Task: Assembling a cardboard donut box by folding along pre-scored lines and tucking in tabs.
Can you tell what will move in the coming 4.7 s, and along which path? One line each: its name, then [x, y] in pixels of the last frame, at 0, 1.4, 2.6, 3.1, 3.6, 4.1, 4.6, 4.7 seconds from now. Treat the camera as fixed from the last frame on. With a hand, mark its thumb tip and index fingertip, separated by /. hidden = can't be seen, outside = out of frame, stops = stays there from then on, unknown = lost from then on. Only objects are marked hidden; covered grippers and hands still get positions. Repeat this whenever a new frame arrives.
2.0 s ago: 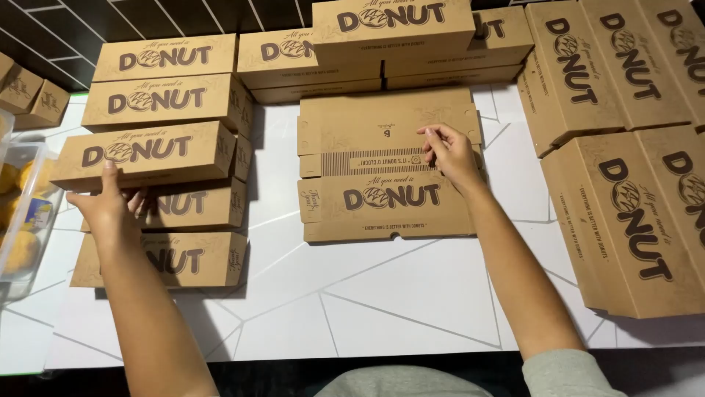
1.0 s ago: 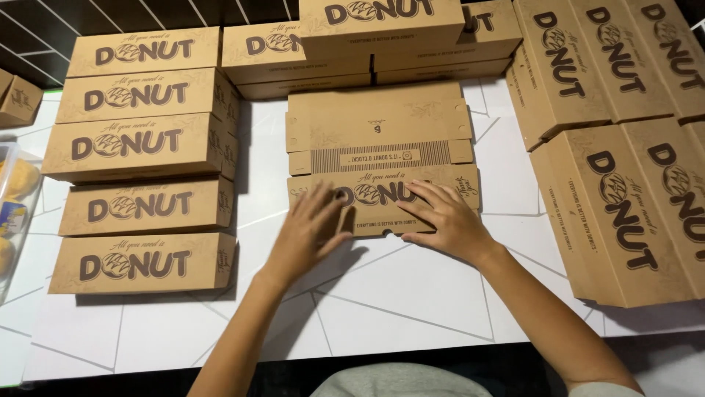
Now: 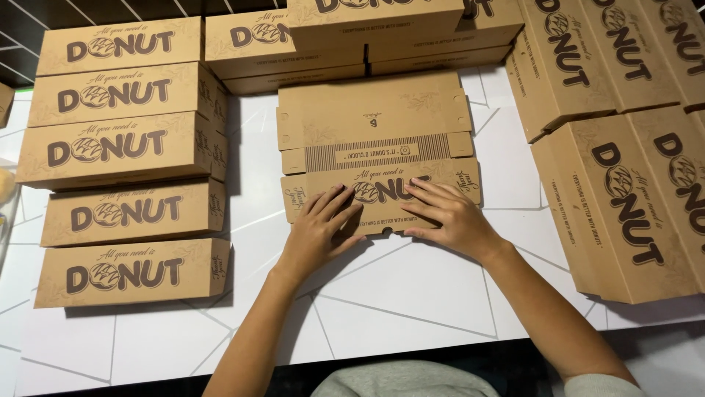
foldable cardboard donut box blank: [377, 154] [377, 155] [379, 152] [382, 140] [394, 137] [378, 164] [376, 150] [378, 152]
left hand: [366, 237]/[362, 206] [365, 235]/[360, 208] [288, 197]/[288, 184] [281, 178]/[284, 171] [230, 131]/[221, 128] [272, 127]/[274, 117] [289, 203]/[273, 198] [294, 215]/[280, 207]
right hand: [405, 234]/[400, 208] [407, 227]/[405, 213] [467, 177]/[476, 164] [492, 158]/[486, 147] [563, 98]/[605, 76] [467, 107]/[466, 95] [473, 174]/[481, 170] [477, 181]/[486, 182]

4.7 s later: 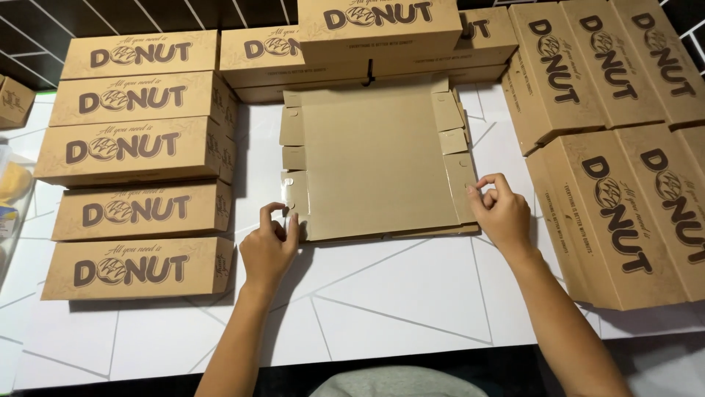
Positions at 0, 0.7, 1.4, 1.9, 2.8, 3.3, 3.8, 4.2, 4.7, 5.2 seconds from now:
foldable cardboard donut box blank: [378, 160] [377, 158] [374, 148] [373, 150] [367, 149] [367, 147] [368, 150] stops
left hand: [295, 217]/[282, 209] [314, 228]/[298, 224] [302, 218]/[301, 197] [304, 220]/[305, 214] [297, 213]/[302, 203] [298, 215]/[300, 196] [312, 222]/[296, 187] [448, 218]/[453, 188] [432, 204]/[444, 188] [442, 206]/[443, 196]
right hand: [472, 190]/[481, 190] [455, 203]/[474, 213] [462, 192]/[460, 181] [457, 196]/[456, 192] [453, 198]/[448, 194] [452, 198]/[446, 189] [452, 198]/[445, 190] [458, 198]/[452, 196] [464, 191]/[472, 183] [462, 191]/[465, 195]

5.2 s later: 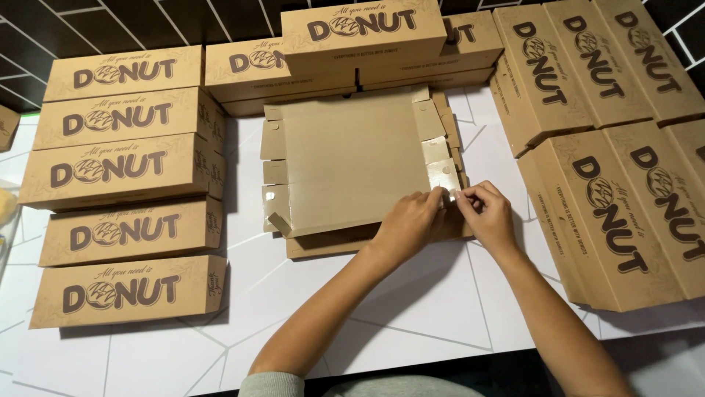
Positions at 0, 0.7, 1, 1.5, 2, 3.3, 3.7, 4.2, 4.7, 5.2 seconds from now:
foldable cardboard donut box blank: [356, 161] [360, 162] [360, 161] [358, 163] [360, 162] [361, 162] [361, 161] [364, 164] [370, 163] [370, 161]
left hand: [436, 213]/[437, 202] [441, 217]/[447, 191] [440, 215]/[446, 194] [437, 218]/[438, 202] [435, 220]/[440, 200] [434, 222]/[438, 207] [435, 221]/[437, 204] [439, 225]/[443, 223] [441, 230]/[441, 220] [432, 231]/[434, 208]
right hand: [456, 195]/[459, 200] [461, 199]/[455, 207] [458, 195]/[455, 206] [456, 195]/[453, 208] [457, 196]/[456, 212] [455, 199]/[452, 207] [456, 198]/[454, 196] [449, 201]/[450, 215] [454, 209]/[466, 209] [444, 212]/[455, 201]

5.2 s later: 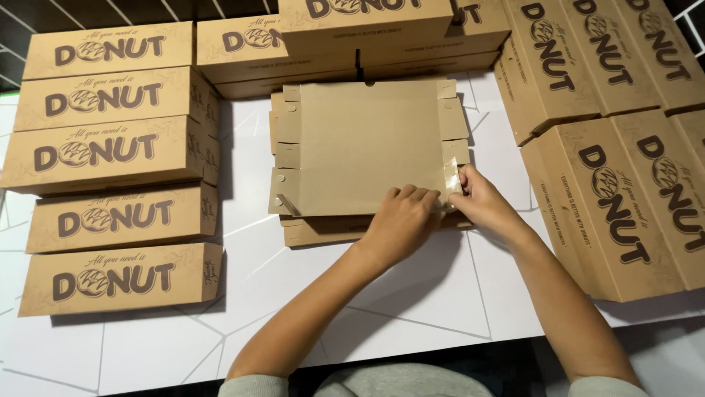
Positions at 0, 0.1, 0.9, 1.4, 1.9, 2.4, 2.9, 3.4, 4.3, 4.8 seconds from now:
left hand: [433, 220]/[435, 197] [412, 209]/[415, 188] [277, 201]/[281, 214] [294, 203]/[297, 216] [293, 203]/[297, 216] [294, 204]/[297, 216] [292, 203]/[300, 212] [294, 205]/[297, 212] [306, 209]/[293, 182] [298, 210]/[292, 180]
right hand: [445, 201]/[457, 190] [450, 199]/[458, 188] [324, 228]/[316, 215] [311, 224]/[299, 208] [314, 223]/[302, 205] [315, 222]/[304, 203] [315, 221]/[303, 203] [313, 221]/[300, 203] [460, 161]/[453, 143] [456, 197]/[447, 152]

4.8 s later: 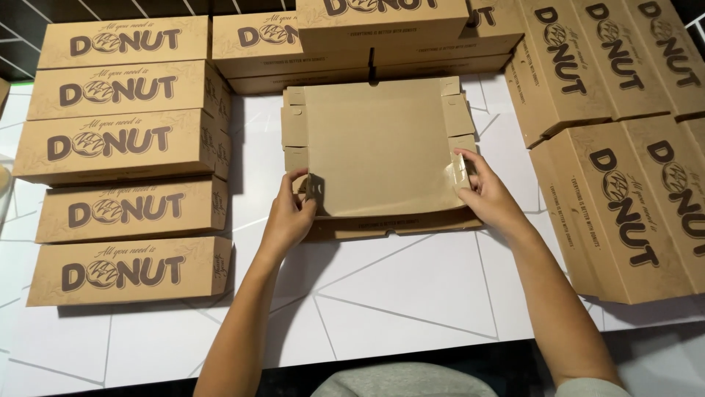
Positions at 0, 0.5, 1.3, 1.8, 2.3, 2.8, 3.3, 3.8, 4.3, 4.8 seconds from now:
left hand: [310, 207]/[305, 176] [312, 202]/[306, 175] [283, 167]/[284, 165] [310, 149]/[315, 160] [320, 149]/[284, 137] [311, 148]/[297, 147] [318, 125]/[305, 144] [310, 141]/[306, 140] [303, 138]/[312, 152] [308, 137]/[314, 159]
right hand: [468, 198]/[460, 153] [465, 196]/[457, 154] [487, 152]/[478, 152] [455, 135]/[451, 142] [453, 129]/[478, 122] [445, 133]/[461, 140] [471, 113]/[465, 122] [452, 122]/[449, 123] [460, 116]/[459, 134] [459, 119]/[462, 139]

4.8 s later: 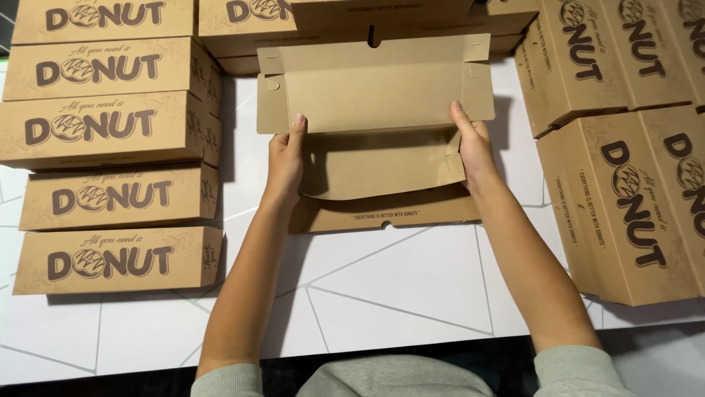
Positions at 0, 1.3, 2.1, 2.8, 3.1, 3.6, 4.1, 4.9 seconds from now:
foldable cardboard donut box blank: [377, 125] [370, 117] [360, 114] [339, 114] [336, 117] stops
left hand: [300, 122]/[306, 146] [296, 127]/[288, 116] [269, 126]/[266, 116] [412, 137]/[412, 128] [413, 147]/[412, 141] [401, 145]/[400, 146] [407, 147]/[405, 145] [408, 148]/[409, 137]
right hand: [460, 105]/[463, 125] [445, 119]/[449, 119] [440, 117]/[438, 109] [417, 125]/[419, 138] [411, 133]/[409, 122] [416, 140]/[418, 137] [415, 135]/[416, 127] [418, 131]/[417, 127]

